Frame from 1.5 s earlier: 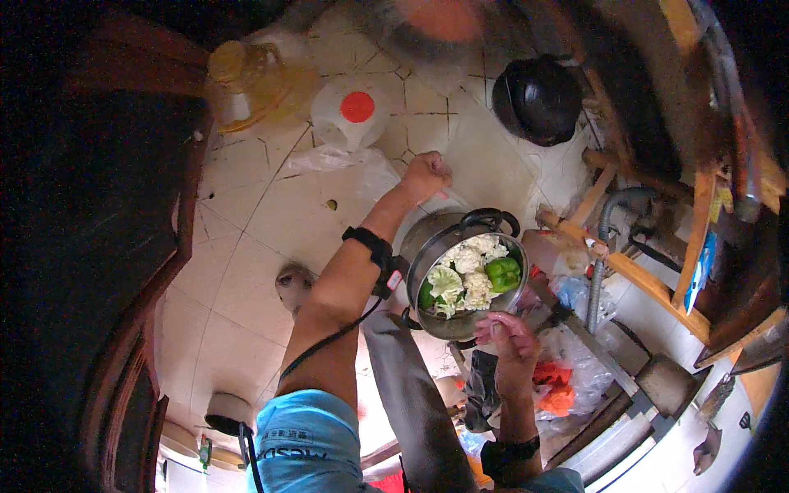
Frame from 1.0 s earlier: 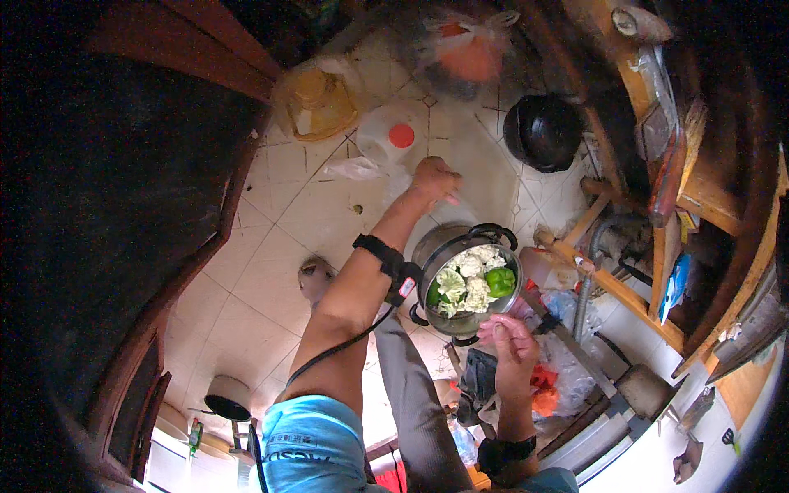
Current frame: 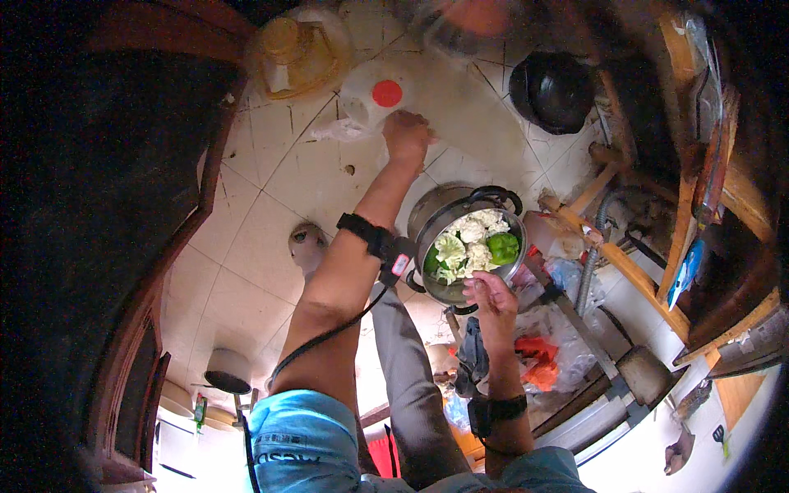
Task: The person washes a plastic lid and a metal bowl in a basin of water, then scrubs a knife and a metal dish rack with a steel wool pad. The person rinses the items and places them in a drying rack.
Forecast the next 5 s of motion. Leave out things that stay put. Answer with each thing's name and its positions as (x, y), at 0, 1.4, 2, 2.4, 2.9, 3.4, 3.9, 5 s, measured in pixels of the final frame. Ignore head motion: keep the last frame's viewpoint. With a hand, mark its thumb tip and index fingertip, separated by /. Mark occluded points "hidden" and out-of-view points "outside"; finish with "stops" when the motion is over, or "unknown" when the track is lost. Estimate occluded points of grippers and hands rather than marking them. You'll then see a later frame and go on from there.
left hand: (437, 129)/(429, 126) outside unknown

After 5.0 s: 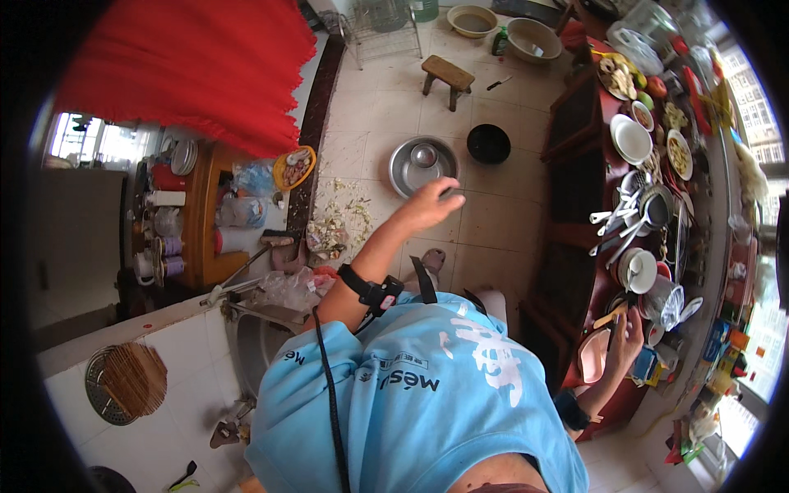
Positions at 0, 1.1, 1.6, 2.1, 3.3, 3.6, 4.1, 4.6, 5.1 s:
large metal basin: (422, 168) (422, 168) (422, 168) (422, 168) (436, 186) stops
small metal bowl: (423, 155) (423, 155) (423, 155) (423, 155) (423, 155) (423, 155) (438, 177) (427, 165) (442, 173)
left hand: (462, 200)/(457, 186) (279, 125)/(286, 126) (358, 124)/(360, 128) (412, 173)/(406, 176) (403, 201)/(399, 211) (414, 203)/(404, 200) (426, 191)/(420, 195) (418, 193)/(416, 193) (433, 200)/(431, 202)
right hand: (622, 315)/(630, 307) (468, 104)/(476, 99) (451, 123)/(454, 123) (454, 189)/(455, 191) (460, 208)/(462, 209) (457, 204)/(459, 205) (457, 208)/(458, 209) stops

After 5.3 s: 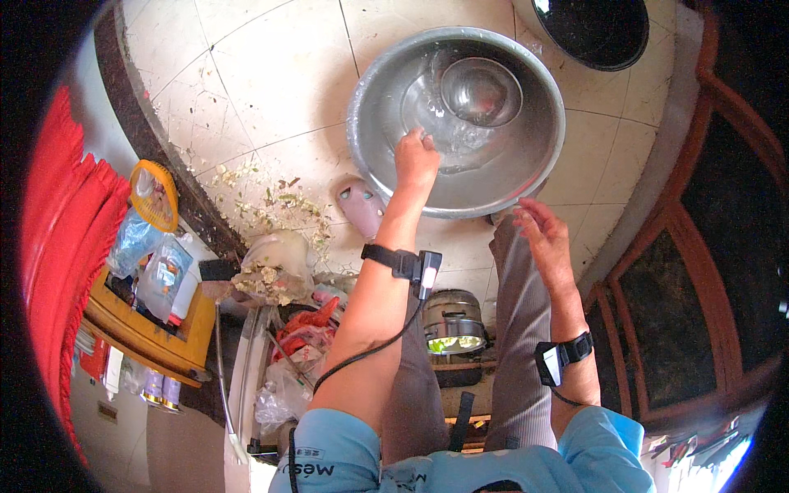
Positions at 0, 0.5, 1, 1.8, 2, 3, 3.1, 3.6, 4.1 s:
left hand: (430, 137)/(425, 132) (396, 195)/(391, 184) (234, 391)/(224, 365) unknown
right hand: (523, 214)/(520, 200) (526, 220)/(526, 202) (525, 452)/(551, 409) unknown

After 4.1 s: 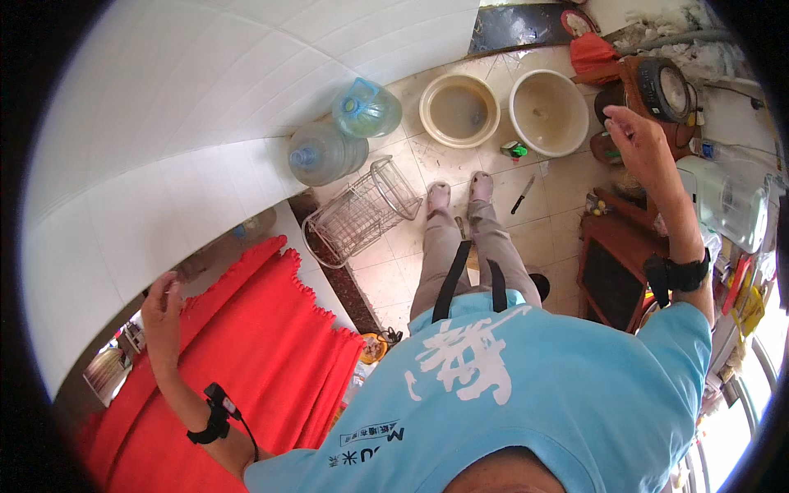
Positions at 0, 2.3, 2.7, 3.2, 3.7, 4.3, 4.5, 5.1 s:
black-handled knife: (523, 195) (447, 133) (443, 110) (448, 101) (448, 117) (445, 123) (446, 121) (449, 118)
steel wool pad: (477, 118) (477, 118) (479, 113) (470, 110) (464, 106) (462, 114) (469, 107) (468, 108)
left hand: (174, 286)/(174, 276) (466, 139)/(467, 134) (457, 120)/(459, 118) (450, 117)/(451, 113) (451, 131)/(449, 120) stops
right hand: (611, 123)/(610, 111) (475, 133)/(472, 133) (469, 123)/(472, 112) (464, 114)/(471, 103) (462, 116)/(461, 107) (464, 116)/(463, 110) (468, 116)/(467, 109) (468, 115)/(469, 106)

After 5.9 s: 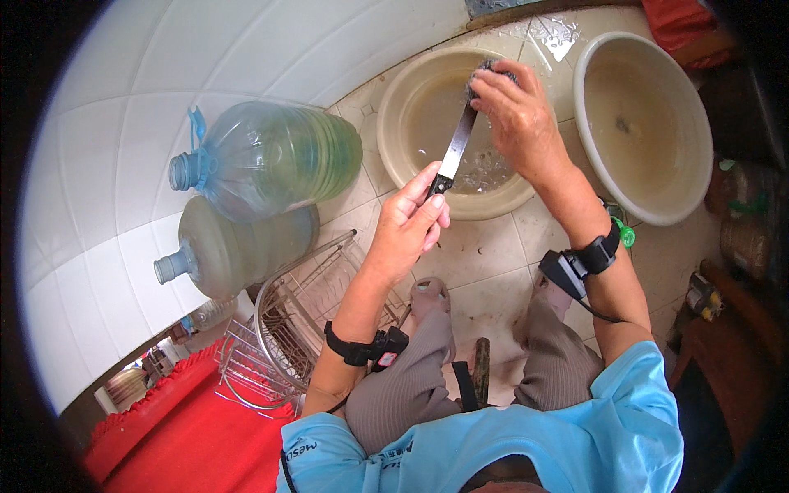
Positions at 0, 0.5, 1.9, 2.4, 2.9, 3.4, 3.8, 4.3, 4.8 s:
black-handled knife: (452, 157) (435, 152) (446, 162) (444, 161) (445, 160) (429, 156) (427, 140) (408, 139) (419, 138)
steel wool pad: (488, 81) (454, 142) (515, 107) (473, 130) (473, 119) (485, 109) (432, 157) (427, 195) (436, 160)
left hand: (439, 199)/(437, 163) (436, 194)/(435, 160) (437, 195)/(454, 178) (428, 180)/(453, 177) (431, 178)/(451, 182) (409, 167)/(443, 167) (407, 158)/(437, 146) (399, 154)/(430, 137) (407, 155)/(438, 143)
right hand: (485, 113)/(479, 92) (456, 175)/(443, 153) (506, 111)/(520, 82) (482, 161)/(469, 138) (480, 161)/(464, 138) (487, 145)/(474, 123) (443, 199)/(430, 174) (445, 223)/(426, 201) (447, 208)/(433, 184)

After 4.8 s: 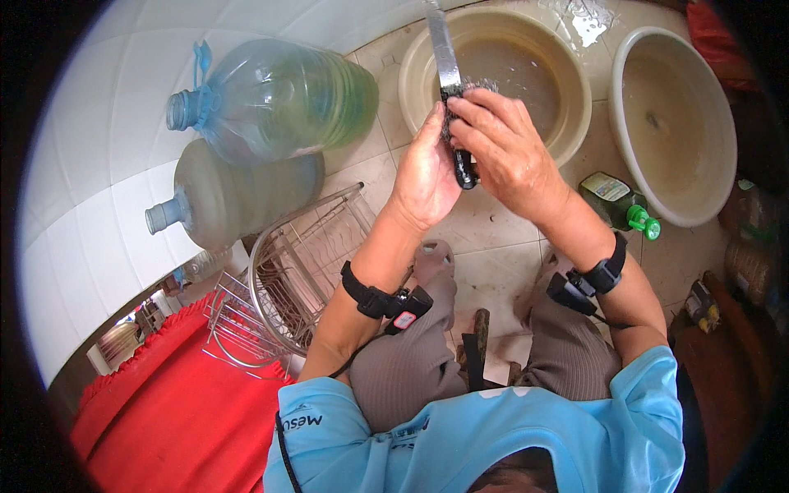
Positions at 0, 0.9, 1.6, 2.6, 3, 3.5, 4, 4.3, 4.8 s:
black-handled knife: (451, 89) (471, 96) (471, 97) (441, 97) (440, 94) (448, 95) (458, 99) (444, 109) (441, 97)
steel wool pad: (473, 111) (477, 108) (494, 97) (484, 139) (455, 167) (460, 142) (470, 139) (503, 129) (464, 168)
left hand: (437, 104)/(471, 97) (438, 110)/(481, 132) (434, 111)/(480, 123) (426, 101)/(457, 106) (432, 100)/(463, 102) (431, 100)/(463, 100) (442, 107)/(473, 112) (442, 104)/(460, 104) (439, 101)/(478, 99)
right hand: (475, 166)/(464, 138) (488, 137)/(478, 116) (483, 140)/(475, 118) (489, 171)/(481, 156) (468, 189)/(453, 170) (470, 187)/(453, 167) (476, 182)/(465, 163) (509, 155)/(504, 146) (486, 175)/(472, 161)

